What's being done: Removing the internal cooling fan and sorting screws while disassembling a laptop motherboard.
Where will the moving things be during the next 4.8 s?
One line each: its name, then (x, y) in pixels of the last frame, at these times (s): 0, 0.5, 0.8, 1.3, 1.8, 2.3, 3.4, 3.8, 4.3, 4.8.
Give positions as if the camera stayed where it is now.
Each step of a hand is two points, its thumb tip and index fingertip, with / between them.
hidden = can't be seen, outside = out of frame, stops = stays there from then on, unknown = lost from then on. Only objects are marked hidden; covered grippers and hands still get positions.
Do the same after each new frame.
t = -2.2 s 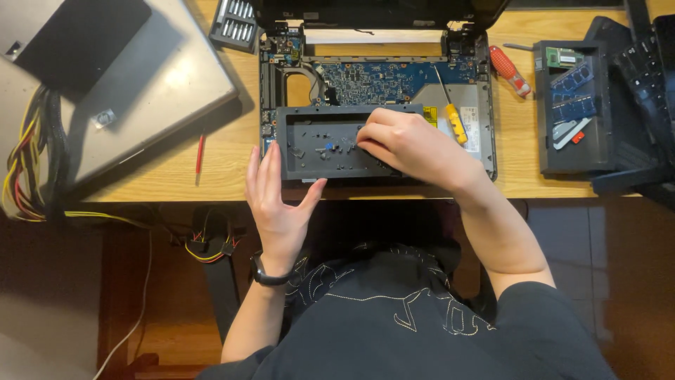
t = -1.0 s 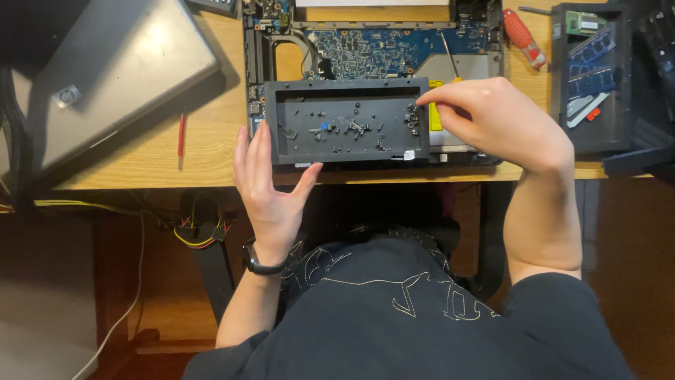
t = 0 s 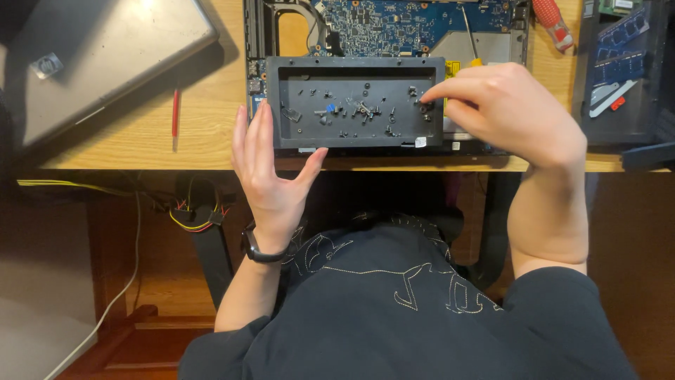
right hand: (452, 99)/(431, 93) (460, 108)/(447, 105) (460, 98)/(443, 92) (436, 98)/(438, 98) (454, 88)/(442, 90) (447, 114)/(437, 107) (446, 134)/(438, 125) (447, 129)/(439, 124) (449, 135)/(437, 129) (451, 159)/(445, 142)

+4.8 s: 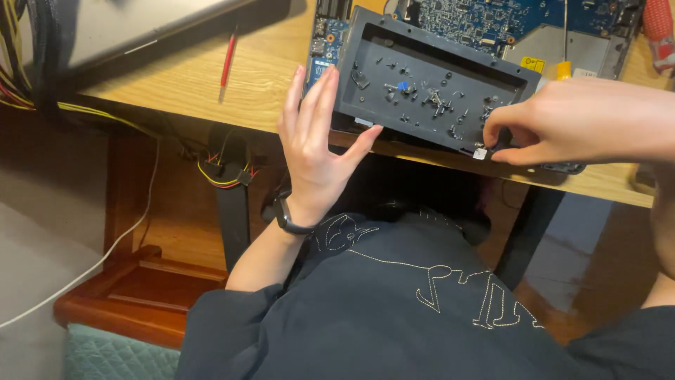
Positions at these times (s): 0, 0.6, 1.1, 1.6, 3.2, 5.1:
dark gray plastic screw tray: (432, 89) (434, 89) (438, 90) (438, 90) (442, 88) (408, 95)
left hand: (375, 127)/(331, 73) (376, 127)/(332, 72) (378, 130)/(337, 74) (377, 127)/(338, 74) (426, 145)/(410, 105) (395, 146)/(408, 128)

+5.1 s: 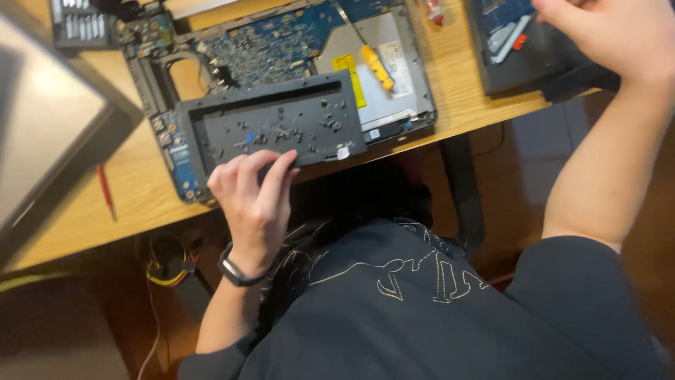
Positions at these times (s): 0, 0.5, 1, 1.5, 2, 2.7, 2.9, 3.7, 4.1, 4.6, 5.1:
dark gray plastic screw tray: (274, 126) (186, 129) (72, 171) outside outside (22, 241) (92, 214) (235, 160) stops
thin red precision screwdriver: (105, 190) hidden hidden hidden hidden hidden (135, 119) (328, 127) (319, 134) stops
black laptop cooling fan: hidden hidden (252, 119) (267, 105) (238, 98) stops
left hand: (292, 170)/(288, 152) (226, 172)/(212, 159) (134, 205)/(113, 203) (69, 236)/(43, 240) (69, 254)/(39, 257) (95, 255)/(64, 258) (146, 240)/(119, 238) (255, 206)/(252, 189) stops

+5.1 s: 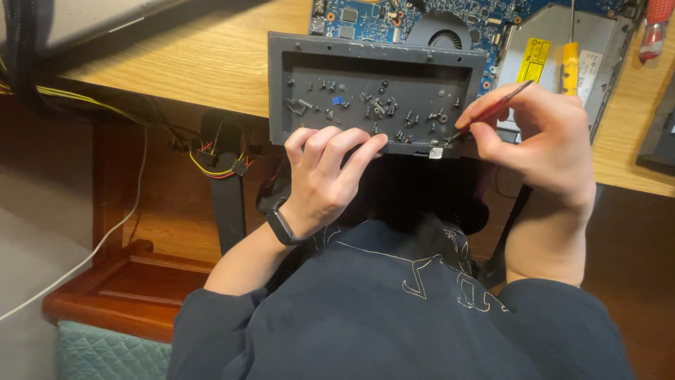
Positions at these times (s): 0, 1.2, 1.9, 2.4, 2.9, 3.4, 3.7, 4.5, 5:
dark gray plastic screw tray: (374, 96) (370, 90) (372, 76) (369, 81) stops
thin red precision screwdriver: (493, 109) (501, 87) (499, 75) (485, 80) (487, 75) (498, 74) (516, 65) (482, 89) (475, 93)
left hand: (362, 151)/(380, 134) (363, 146)/(377, 128) (383, 128)/(386, 98) (391, 118)/(405, 94) (392, 115)/(398, 103) (412, 113)/(415, 92) (383, 98)/(381, 72) (416, 142)/(419, 120) (414, 145)/(420, 127)
right hand: (476, 128)/(471, 118) (482, 98)/(485, 82) (478, 83)/(488, 70) (460, 91)/(470, 78) (463, 87)/(474, 72) (467, 89)/(479, 73) (491, 79)/(504, 63) (470, 108)/(471, 95) (464, 114)/(461, 98)

